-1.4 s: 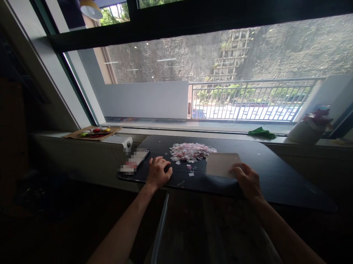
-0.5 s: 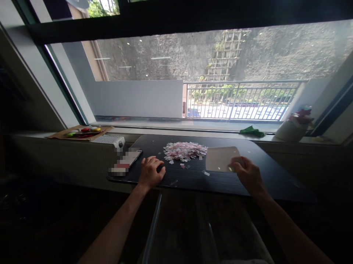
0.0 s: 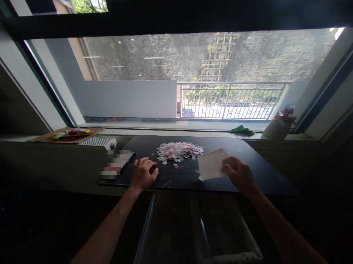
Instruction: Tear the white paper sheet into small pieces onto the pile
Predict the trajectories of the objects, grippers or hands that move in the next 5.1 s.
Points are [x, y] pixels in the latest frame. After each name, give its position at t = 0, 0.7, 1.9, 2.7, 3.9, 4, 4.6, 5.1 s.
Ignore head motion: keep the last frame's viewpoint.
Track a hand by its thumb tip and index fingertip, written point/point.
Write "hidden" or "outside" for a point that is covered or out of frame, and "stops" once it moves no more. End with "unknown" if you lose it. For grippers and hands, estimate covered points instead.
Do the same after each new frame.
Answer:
white plastic scraper card: [213, 164] [215, 166] [211, 163] [196, 164] [196, 168] [194, 169] [198, 161] [196, 157]
right hand: [225, 164]/[223, 164] [225, 166]/[224, 166] [221, 166]/[219, 165] [205, 167]/[204, 166] [203, 171]/[203, 170] [202, 171]/[201, 170] [204, 165]/[203, 165] [204, 162]/[203, 162]

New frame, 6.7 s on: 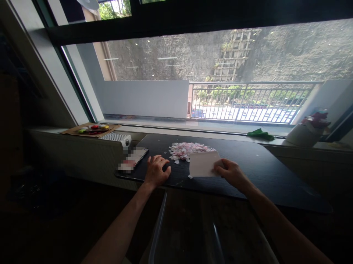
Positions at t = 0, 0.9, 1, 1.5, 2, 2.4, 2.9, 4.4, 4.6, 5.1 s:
white plastic scraper card: [204, 164] [233, 176] [235, 177] [233, 168] [213, 158] [212, 161] [210, 161] [214, 161] stops
left hand: [169, 167]/[170, 164] [168, 166]/[168, 163] [168, 166]/[168, 163] [168, 165]/[168, 162] [168, 165]/[169, 162] [168, 165]/[169, 162] [168, 166]/[169, 163] [185, 170]/[184, 172] [185, 169]/[185, 170] [184, 164]/[187, 162]
right hand: [216, 167]/[215, 168] [244, 180]/[244, 181] [245, 181]/[244, 181] [244, 173]/[242, 172] [221, 162]/[220, 161] [221, 165]/[219, 164] [219, 165]/[217, 164] [223, 167]/[222, 167] stops

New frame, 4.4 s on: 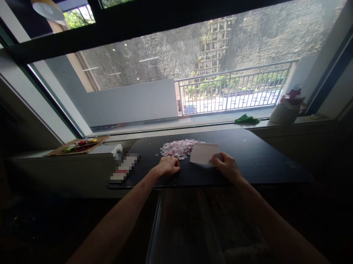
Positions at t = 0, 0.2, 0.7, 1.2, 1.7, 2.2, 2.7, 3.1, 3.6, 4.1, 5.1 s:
white plastic scraper card: [205, 154] [205, 154] [205, 154] [192, 156] [196, 159] [195, 161] [193, 166] [193, 160] [189, 165] [189, 169] [197, 152]
left hand: [178, 168]/[178, 171] [178, 167]/[178, 169] [176, 163]/[179, 161] [157, 165]/[160, 162] [158, 167]/[160, 166] stops
right hand: [213, 158]/[213, 158] [214, 158]/[213, 158] [214, 158]/[213, 159] [201, 159]/[200, 158] [204, 160]/[203, 160] [203, 163]/[202, 162] [201, 167]/[199, 166] [200, 163]/[199, 161] [197, 165]/[196, 165] [196, 168]/[195, 166] [208, 153]/[207, 154]

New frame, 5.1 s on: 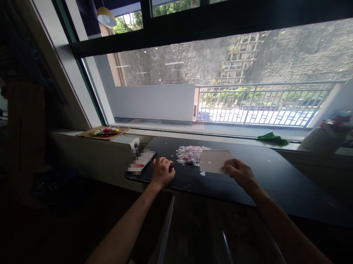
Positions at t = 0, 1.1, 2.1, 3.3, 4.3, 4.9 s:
white plastic scraper card: [215, 161] [246, 177] [247, 184] [263, 189] [222, 179] [232, 179]
right hand: [228, 165]/[226, 165] [257, 182]/[257, 182] [261, 184]/[256, 183] [281, 192]/[277, 192] [232, 180]/[230, 180] [244, 181]/[242, 182]

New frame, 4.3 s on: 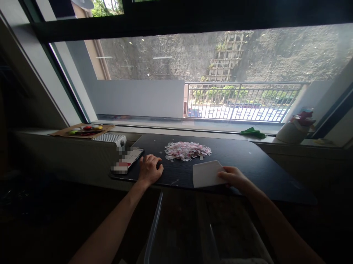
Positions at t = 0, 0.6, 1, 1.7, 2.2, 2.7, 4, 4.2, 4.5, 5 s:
white plastic scraper card: [208, 174] [218, 173] [203, 167] [199, 169] [200, 169] [201, 171] [215, 154] [213, 148] [219, 153] [227, 154]
left hand: [160, 165]/[161, 162] [161, 165]/[161, 162] [161, 165]/[162, 163] [161, 165]/[162, 163] [162, 166]/[163, 163] [162, 166]/[163, 163] [165, 173]/[167, 168] [164, 169]/[165, 166] [170, 178]/[169, 170] [171, 179]/[171, 169]
right hand: [217, 174]/[215, 174] [228, 174]/[226, 175] [210, 169]/[209, 168] [207, 171]/[206, 170] [208, 172]/[207, 170] [209, 173]/[208, 171] [223, 156]/[222, 157] [222, 152]/[219, 152] [226, 156]/[225, 156] [235, 158]/[233, 158]

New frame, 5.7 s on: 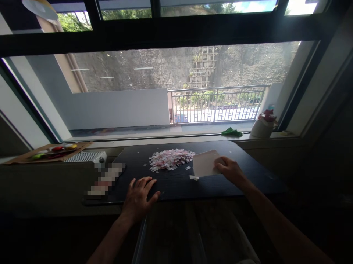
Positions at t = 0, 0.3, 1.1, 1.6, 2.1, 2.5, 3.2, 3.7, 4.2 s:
white plastic scraper card: [206, 164] [207, 157] [219, 166] [220, 178] [218, 170] [213, 177] [215, 179] [213, 172] [210, 165]
right hand: [217, 163]/[215, 164] [216, 159]/[215, 160] [230, 167]/[228, 167] [230, 179]/[230, 179] [226, 173]/[226, 172] [222, 178]/[221, 177] [225, 178]/[224, 178] [223, 172]/[221, 171] [218, 166]/[216, 165]

